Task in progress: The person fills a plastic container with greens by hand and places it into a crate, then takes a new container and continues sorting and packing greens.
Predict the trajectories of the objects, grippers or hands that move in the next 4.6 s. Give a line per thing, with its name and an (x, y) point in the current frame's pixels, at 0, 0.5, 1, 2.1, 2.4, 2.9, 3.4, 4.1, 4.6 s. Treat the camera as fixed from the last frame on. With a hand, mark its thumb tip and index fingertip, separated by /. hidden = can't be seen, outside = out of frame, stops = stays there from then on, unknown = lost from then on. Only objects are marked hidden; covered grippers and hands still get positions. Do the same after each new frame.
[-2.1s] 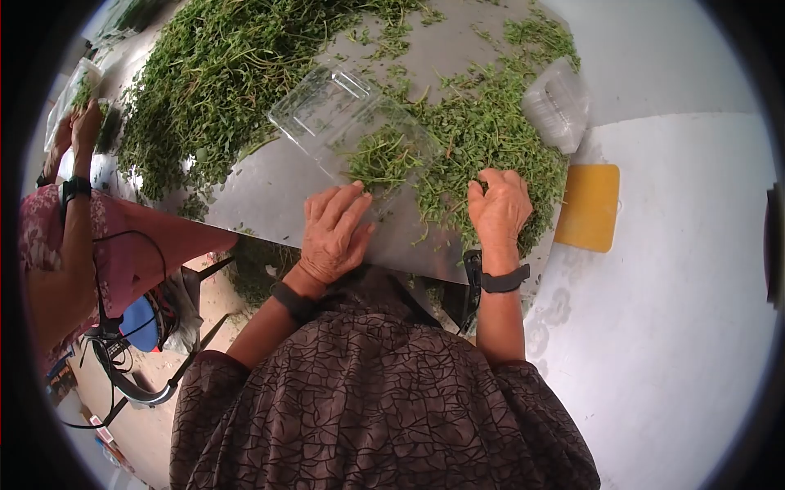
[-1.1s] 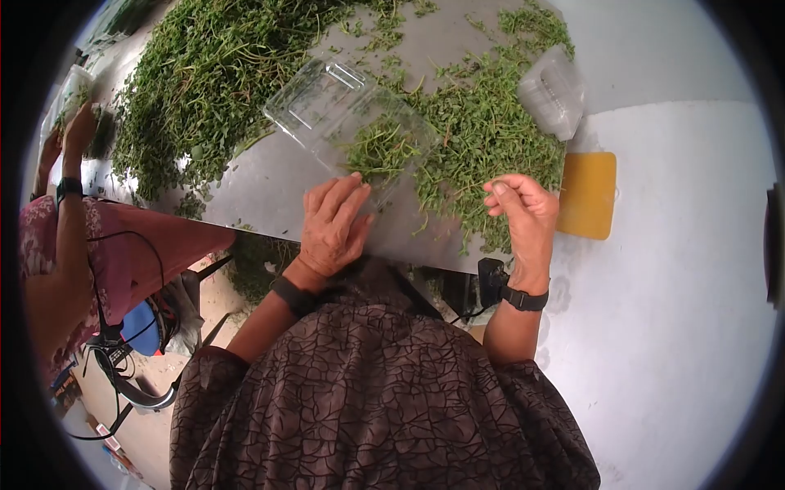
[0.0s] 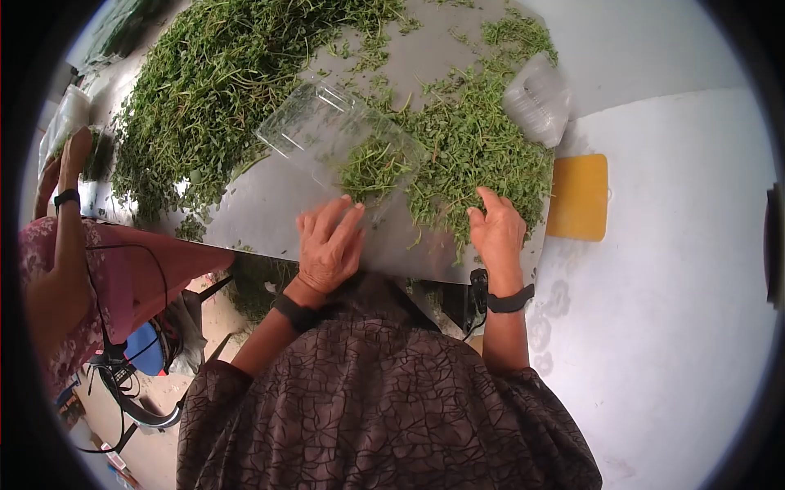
leafy sprig with a reddish stem: hidden hidden hidden hidden hidden hidden hidden (512, 142) (473, 145)
right hand: (473, 210)/(480, 193) (485, 182)/(491, 169) (477, 176)/(479, 165) (356, 187)/(355, 161) (333, 192)/(341, 181) (484, 173)/(496, 185) (508, 155)/(511, 143) (523, 154)/(524, 147) (509, 162)/(504, 153)

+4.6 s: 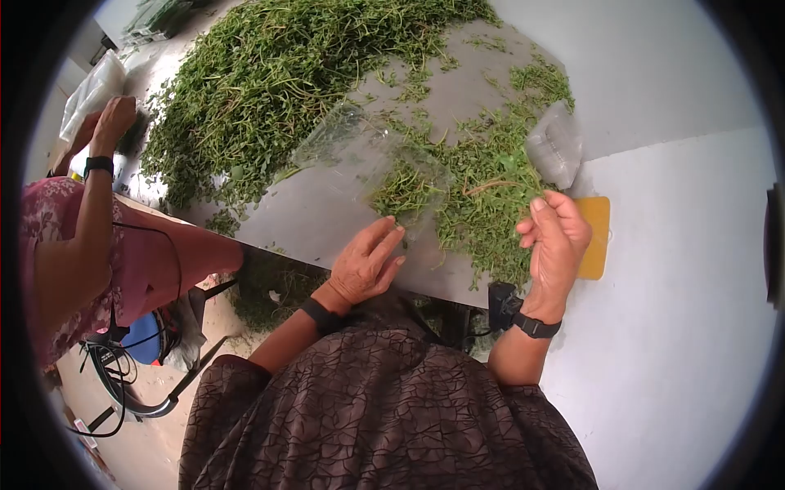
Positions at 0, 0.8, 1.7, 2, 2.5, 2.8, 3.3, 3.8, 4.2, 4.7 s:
left hand: (396, 260)/(399, 229) (381, 246)/(386, 221) (407, 239)/(408, 212) (387, 228)/(390, 207) (367, 209)/(376, 195) (385, 228)/(392, 216) (384, 222)/(385, 214) (400, 215)/(404, 200) (413, 225)/(404, 221) (438, 244)/(422, 228)
right hand: (537, 199)/(532, 192) (427, 251)/(423, 231) (437, 238)/(435, 219) (422, 237)/(429, 232) (455, 241)/(455, 223) (447, 251)/(449, 236) (464, 255)/(466, 249) (469, 250)/(472, 250) (468, 253)/(470, 252) (485, 256)/(487, 257)

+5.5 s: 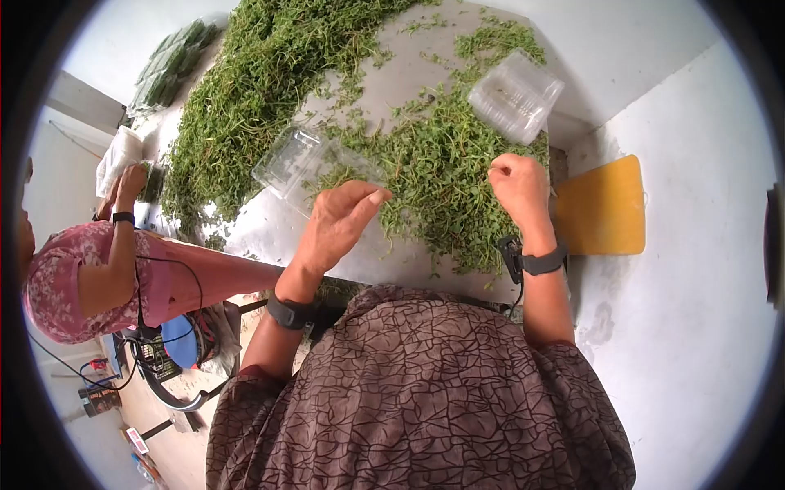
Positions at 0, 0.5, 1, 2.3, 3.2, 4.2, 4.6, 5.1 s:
small bunch of green sprigs: hidden (425, 203) (379, 195) (382, 202) (380, 204) (405, 188) (414, 192) (422, 203)
left hand: (379, 198)/(385, 195) (424, 214)/(436, 203) (380, 199)/(392, 198) (391, 205)/(405, 207) (388, 208)/(403, 211) (413, 192)/(429, 194) (424, 193)/(439, 191) (422, 190)/(428, 199)
right hand: (497, 172)/(501, 176) (446, 191)/(442, 195) (459, 145)/(466, 148) (487, 154)/(493, 164) (489, 157)/(498, 163) (487, 166)/(485, 175) (461, 188)/(457, 193) (437, 212)/(437, 213)

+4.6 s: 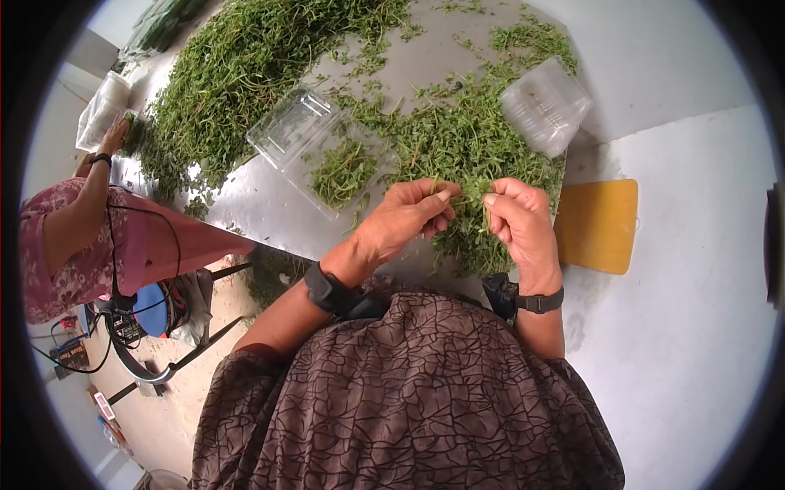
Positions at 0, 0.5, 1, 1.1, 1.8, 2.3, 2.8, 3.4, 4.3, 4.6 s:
small bunch of green sprigs: (435, 190) (444, 205) (425, 206) (420, 204) (431, 212) (425, 212) (423, 212) (423, 204) (434, 251) (431, 249)
bare green stem: hidden hidden hidden hidden hidden hidden hidden hidden (473, 220) (467, 236)
left hand: (448, 194)/(460, 193) (447, 191)/(451, 201) (417, 196)/(428, 186) (412, 197)/(425, 183) (411, 204)/(427, 192) (423, 203)/(446, 188) (422, 178)/(450, 196) (384, 148)/(443, 178) (442, 255)/(453, 253) (438, 245)/(449, 245)
right hand: (489, 196)/(482, 201) (458, 217)/(457, 218) (482, 200)/(485, 182) (468, 213)/(471, 181) (477, 226)/(464, 222) (453, 233)/(440, 223) (440, 240)/(431, 229) (447, 238)/(437, 222) (453, 238)/(453, 225) (482, 233)/(472, 229)

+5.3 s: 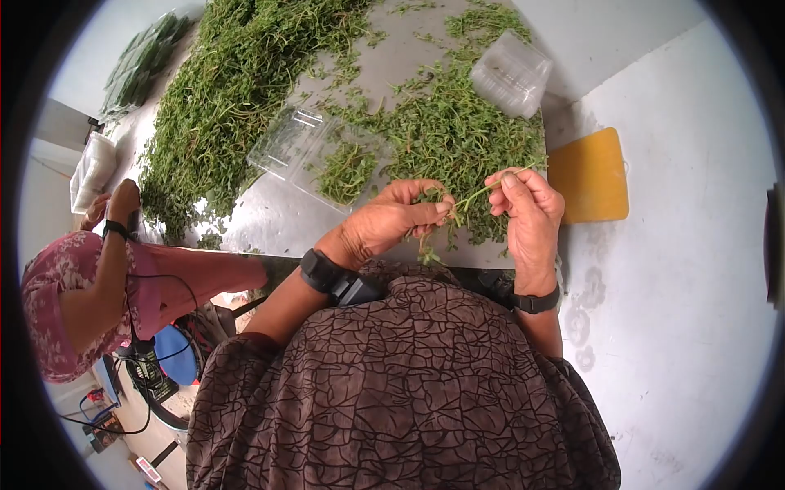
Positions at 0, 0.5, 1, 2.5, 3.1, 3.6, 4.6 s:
small bunch of green sprigs: (442, 214) (417, 197) (333, 159) hidden hidden hidden hidden
bare green stem: (487, 189) (465, 212) (464, 215) (418, 193) (454, 216) hidden hidden
left hand: (446, 207)/(454, 204) (419, 174)/(428, 174) (325, 143)/(330, 141) (335, 189)/(330, 172) (339, 185)/(347, 173) (366, 190)/(365, 167) (342, 225)/(345, 214)
right hand: (509, 174)/(498, 179) (483, 189)/(475, 198) (477, 192)/(472, 203) (418, 170)/(413, 183) (461, 191)/(452, 197) (470, 190)/(461, 197) (486, 161)/(491, 166)

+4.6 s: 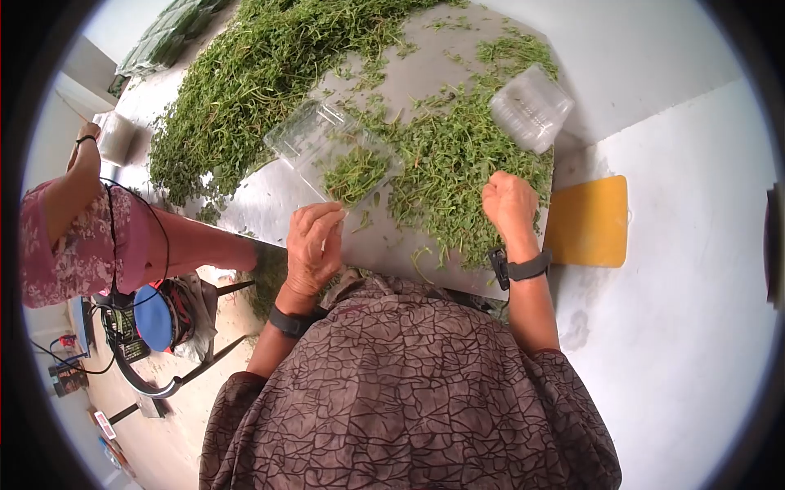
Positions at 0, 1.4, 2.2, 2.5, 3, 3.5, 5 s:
small bunch of green sprigs: hidden (380, 227) (406, 232) (395, 234) (394, 226) (390, 230) (405, 218)
left hand: (338, 225)/(343, 214) (383, 228)/(391, 230) (410, 225)/(413, 229) (395, 226)/(398, 232) (395, 224)/(402, 222) (389, 225)/(398, 227) (406, 205)/(409, 212)
right hand: (490, 189)/(495, 194) (470, 193)/(472, 195) (448, 213)/(444, 211) (459, 184)/(473, 186) (473, 183)/(477, 181) (473, 185)/(471, 188) (509, 176)/(503, 176)

